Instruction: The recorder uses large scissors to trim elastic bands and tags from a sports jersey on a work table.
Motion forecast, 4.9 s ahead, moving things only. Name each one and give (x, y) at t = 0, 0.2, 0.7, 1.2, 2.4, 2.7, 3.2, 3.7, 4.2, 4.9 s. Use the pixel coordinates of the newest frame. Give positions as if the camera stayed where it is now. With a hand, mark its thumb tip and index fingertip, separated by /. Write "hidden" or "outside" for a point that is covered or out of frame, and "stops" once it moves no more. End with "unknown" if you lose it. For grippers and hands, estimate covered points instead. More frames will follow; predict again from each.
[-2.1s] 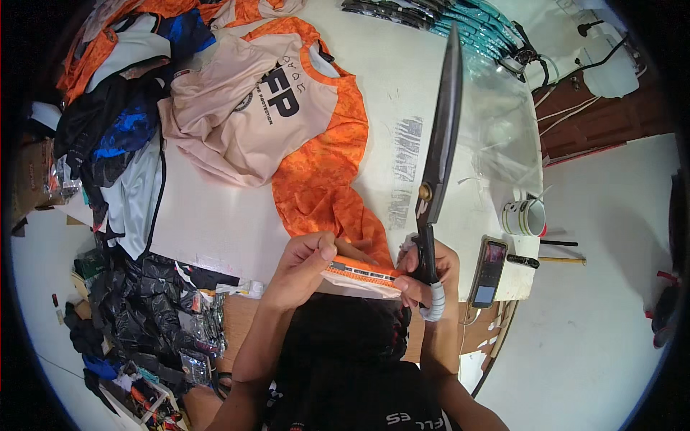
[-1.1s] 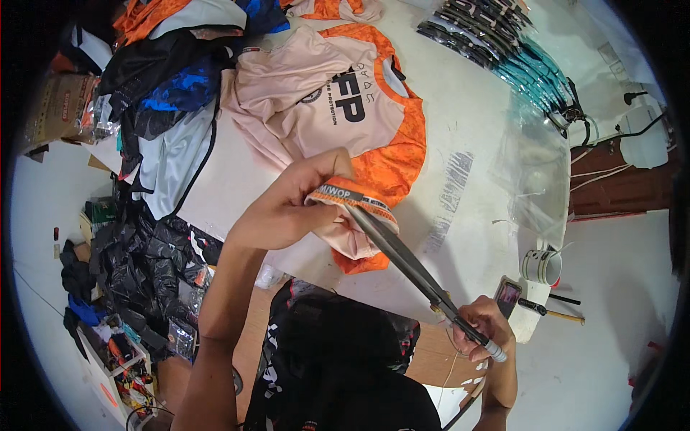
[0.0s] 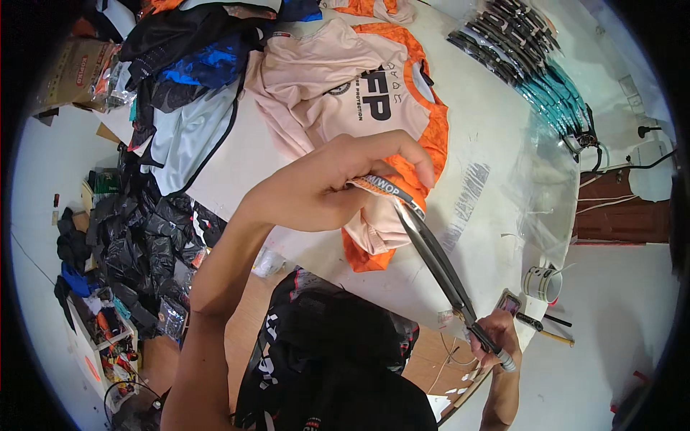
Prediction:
large black tailor's scissors: (457, 297) (458, 297) (456, 296) (462, 298) (524, 215) (521, 208) (516, 226) (523, 206) (543, 216) (534, 224)
peach jersey with orange sleeves and BFP print: (356, 113) (354, 114) (353, 114) (351, 115) (404, 126) (405, 126) (401, 125) (409, 128) (411, 127) (397, 127)
left hand: (344, 193)/(421, 180) (347, 189)/(419, 180) (360, 187)/(419, 183) (359, 194)/(422, 179) (428, 250)/(433, 193) (423, 254)/(434, 197) (405, 257)/(427, 222) (366, 237)/(409, 214) (369, 243)/(414, 227) (403, 250)/(406, 221)
right hand: (483, 365)/(483, 345) (478, 367)/(481, 346) (469, 369)/(479, 346) (466, 366)/(478, 347) (451, 252)/(474, 251) (453, 249)/(475, 248) (465, 270)/(478, 269) (453, 283)/(474, 266) (459, 296)/(487, 271) (445, 300)/(480, 282)

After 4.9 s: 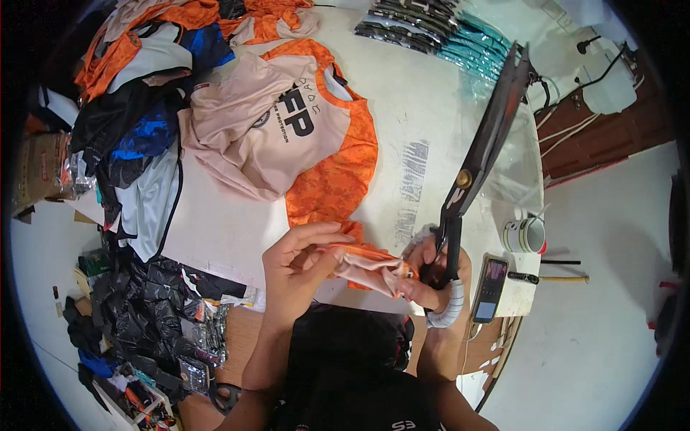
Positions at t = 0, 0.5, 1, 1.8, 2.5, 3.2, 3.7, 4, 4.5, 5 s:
large black tailor's scissors: (467, 181) (464, 178) (443, 165) (429, 157) (432, 167) (390, 180) (369, 124) (364, 142) (389, 127) (377, 126)
peach jersey with orange sleeves and BFP print: (293, 142) (277, 137) (267, 136) (286, 125) (278, 135) (325, 178) (335, 142) (354, 133) (344, 119) (338, 123)
left hand: (339, 252)/(333, 223) (332, 245)/(343, 223) (365, 254)/(356, 246) (295, 195)/(287, 171) (267, 191)/(250, 184) (277, 224)/(259, 210) (252, 186)/(239, 170) (277, 157)/(263, 136) (186, 118)/(176, 110) (225, 171)/(222, 170)
right hand: (394, 287)/(427, 259) (412, 254)/(431, 249) (408, 238)/(423, 232) (393, 220)/(414, 217) (407, 229)/(419, 227) (383, 231)/(389, 214) (365, 173)/(370, 166) (363, 192)/(373, 182) (382, 177)/(390, 168) (374, 177)/(384, 168)

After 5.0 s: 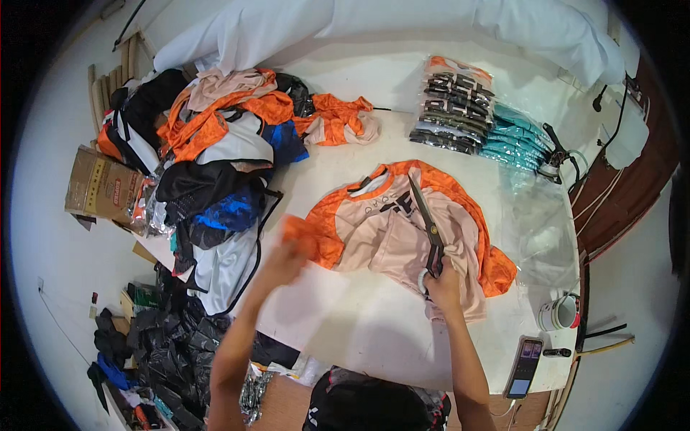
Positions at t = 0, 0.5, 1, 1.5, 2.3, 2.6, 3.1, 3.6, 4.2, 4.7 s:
large black tailor's scissors: (432, 231) (433, 232) (446, 237) (420, 259) (407, 275) (384, 279) (406, 270) (435, 282) (433, 282) (443, 268)
peach jersey with orange sleeves and BFP print: (401, 228) (406, 240) (396, 241) stops
left hand: (305, 257)/(302, 256) (340, 295)/(327, 280) (342, 346)/(344, 340) (338, 346)/(330, 339) (338, 321)/(330, 310) (353, 320)/(351, 326) (359, 312)/(357, 318) (343, 316)/(351, 304) (328, 314)/(345, 305) (363, 333)/(368, 335)
right hand: (429, 274)/(437, 267) (433, 276)/(442, 268) (438, 283)/(438, 274) (418, 305)/(425, 304) (401, 323)/(408, 320) (373, 334)/(387, 324) (384, 322)/(393, 320) (389, 326)/(404, 320) (392, 331)/(405, 318) (402, 332)/(413, 314)

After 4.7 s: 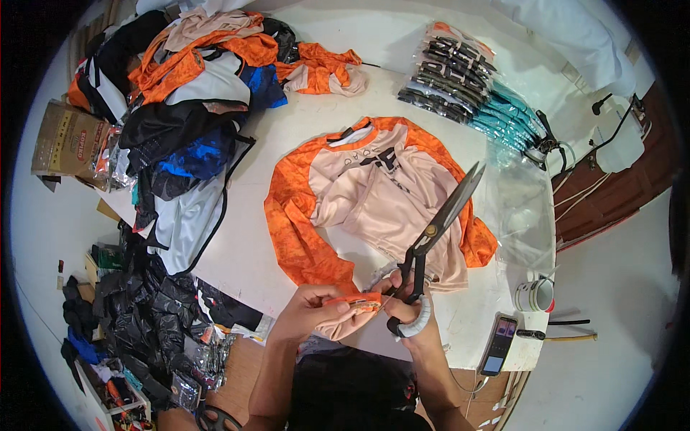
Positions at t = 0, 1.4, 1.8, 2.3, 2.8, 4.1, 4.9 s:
large black tailor's scissors: (431, 232) (431, 244) (460, 236) (451, 229) (432, 222) (389, 312) (425, 256)
peach jersey with orange sleeves and BFP print: (375, 198) (373, 200) (375, 201) (378, 204) (371, 205) (344, 212) (354, 208)
left hand: (338, 301)/(343, 302) (342, 307)/(329, 318) (336, 305)/(317, 317) (362, 319)/(374, 316) (348, 303)/(351, 300) (297, 232)/(304, 227) (309, 254)/(318, 247)
right hand: (384, 301)/(395, 282) (365, 317)/(391, 303) (393, 300)/(415, 292) (387, 301)/(410, 295) (403, 295)/(416, 294) (401, 379)/(410, 364) (410, 310)/(414, 309)

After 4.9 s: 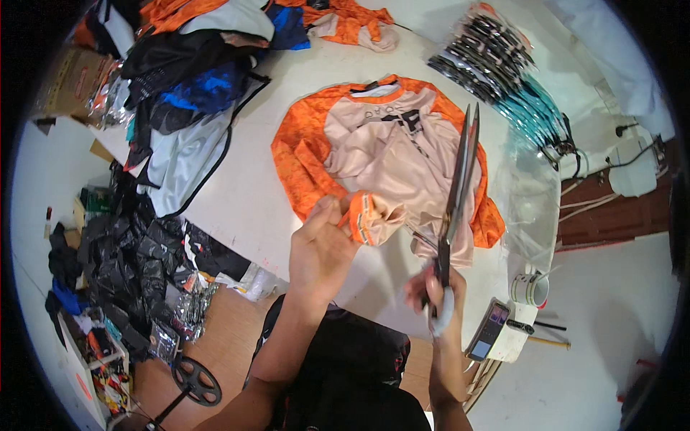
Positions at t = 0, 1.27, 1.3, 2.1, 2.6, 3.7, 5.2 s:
large black tailor's scissors: (448, 226) (476, 214) (472, 213) (437, 211) (463, 211) (415, 290) (420, 303)
peach jersey with orange sleeves and BFP print: (388, 159) (407, 166) (405, 166) (398, 162) (402, 164) (386, 173) (378, 179)
left hand: (329, 202)/(341, 196) (357, 265)/(355, 272) (357, 265)/(354, 273) (364, 236)/(367, 250) (357, 241)/(349, 254) (328, 166)/(313, 178) (345, 191)/(308, 194)
right hand: (425, 280)/(427, 280) (411, 259)/(429, 252) (411, 258)/(428, 251) (382, 283)/(406, 268) (407, 281)/(425, 263) (440, 355)/(440, 338) (439, 366)/(446, 344)

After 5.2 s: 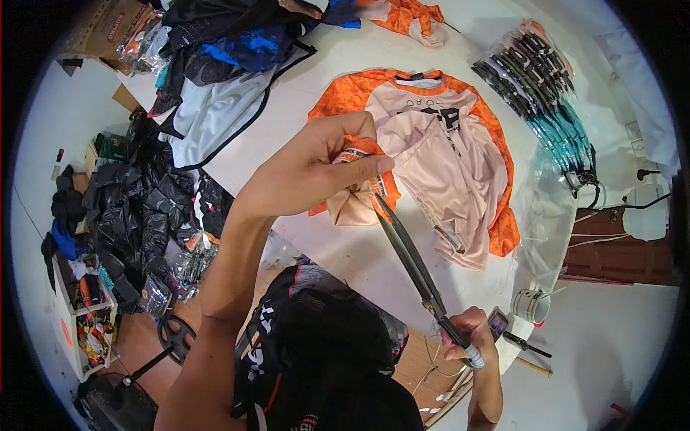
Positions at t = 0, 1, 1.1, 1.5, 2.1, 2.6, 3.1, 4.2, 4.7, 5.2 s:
large black tailor's scissors: (430, 295) (453, 297) (464, 289) (476, 245) (428, 328) (436, 324) (433, 328) (436, 323) (438, 321) (436, 337)
peach jersey with orange sleeves and BFP print: (426, 159) (422, 157) (421, 155) (438, 155) (438, 142) (446, 141) (451, 144) (444, 145) (444, 144) (448, 139)
left hand: (390, 166)/(353, 161) (393, 167)/(361, 168) (389, 165)/(364, 168) (404, 194)/(387, 192) (409, 190)/(380, 189) (440, 191)/(412, 184) (449, 200)/(431, 184) (440, 203)/(441, 186) (443, 202)/(451, 188) (425, 169)/(442, 143)
right hand: (440, 361)/(448, 340) (455, 359)/(456, 345) (464, 354)/(459, 341) (461, 326)/(431, 294) (448, 397)/(415, 370) (471, 378)/(431, 364) (465, 377)/(429, 362) (461, 376)/(431, 361) (457, 375)/(430, 358) (459, 391)/(428, 361)

